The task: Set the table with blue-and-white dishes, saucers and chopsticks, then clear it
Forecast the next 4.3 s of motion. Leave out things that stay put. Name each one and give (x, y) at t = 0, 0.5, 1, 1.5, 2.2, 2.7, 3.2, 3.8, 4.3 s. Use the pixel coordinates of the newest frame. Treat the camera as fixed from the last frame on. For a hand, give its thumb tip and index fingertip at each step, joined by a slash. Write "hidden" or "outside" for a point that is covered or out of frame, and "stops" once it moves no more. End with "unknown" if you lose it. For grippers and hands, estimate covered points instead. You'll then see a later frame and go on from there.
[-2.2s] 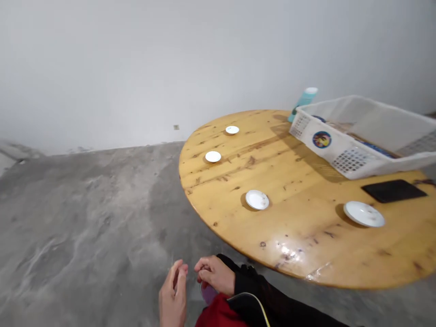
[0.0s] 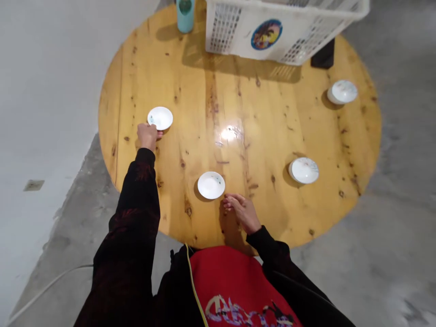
small white saucer: (160, 118) (211, 179) (212, 186) (207, 179) (242, 193) (303, 163) (292, 162) (290, 164) (317, 197)
left hand: (155, 117)/(159, 127) (199, 177)/(199, 184) (202, 183)/(200, 176) (200, 176)/(196, 172) (239, 193)/(237, 195) (306, 164)/(303, 168) (302, 161)/(292, 155) (294, 165)/(292, 166) (327, 197)/(324, 199)
right hand: (227, 196)/(225, 198) (236, 182)/(231, 181) (224, 189)/(223, 182) (222, 183)/(222, 177) (259, 198)/(253, 198) (331, 163)/(321, 166) (321, 159)/(310, 156) (315, 167)/(308, 166) (345, 202)/(337, 200)

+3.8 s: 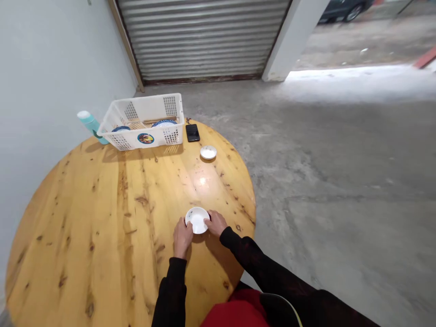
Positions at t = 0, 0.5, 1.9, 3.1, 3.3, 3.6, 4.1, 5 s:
small white saucer: (198, 220) (220, 249) (311, 199) (214, 147) (212, 150) (211, 153) (209, 152) (210, 155)
left hand: (188, 223)/(190, 224) (209, 250)/(212, 251) (303, 198)/(299, 200) (213, 149)/(212, 151) (210, 153)/(209, 155) (209, 156)/(208, 158) (210, 155)/(205, 156) (209, 156)/(208, 161)
right hand: (207, 219)/(206, 219) (229, 249)/(227, 248) unknown

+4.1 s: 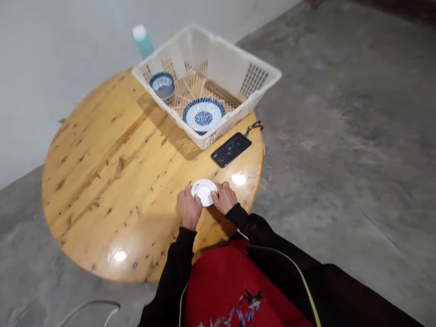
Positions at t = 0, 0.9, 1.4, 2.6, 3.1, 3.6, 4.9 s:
small white saucer: (204, 192) (202, 195) (207, 209) (238, 246) (317, 220) (318, 190) (191, 74)
left hand: (195, 198)/(194, 191) (195, 195)/(194, 195) (201, 207)/(198, 208) (237, 247)/(232, 235) (320, 218)/(306, 211) (319, 191)/(302, 184) (193, 76)/(188, 78)
right hand: (214, 193)/(213, 187) (211, 192)/(210, 191) (215, 205)/(213, 204) (246, 243)/(238, 231) (325, 217)/(306, 206) (327, 186)/(302, 181) (195, 73)/(193, 75)

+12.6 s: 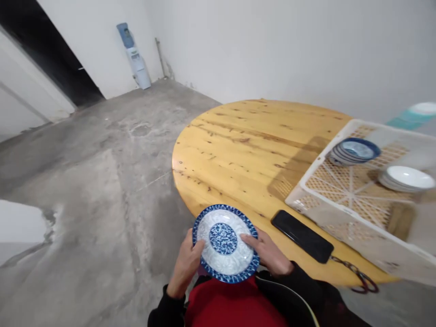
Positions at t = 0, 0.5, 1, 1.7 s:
large blue-and-white plate: (224, 241) (189, 228) (187, 184) (199, 159)
left hand: (204, 240)/(205, 232) (172, 224)/(176, 219) (177, 176)/(180, 176) (196, 148)/(199, 153)
right hand: (239, 233)/(235, 229) (200, 223)/(202, 223) unknown

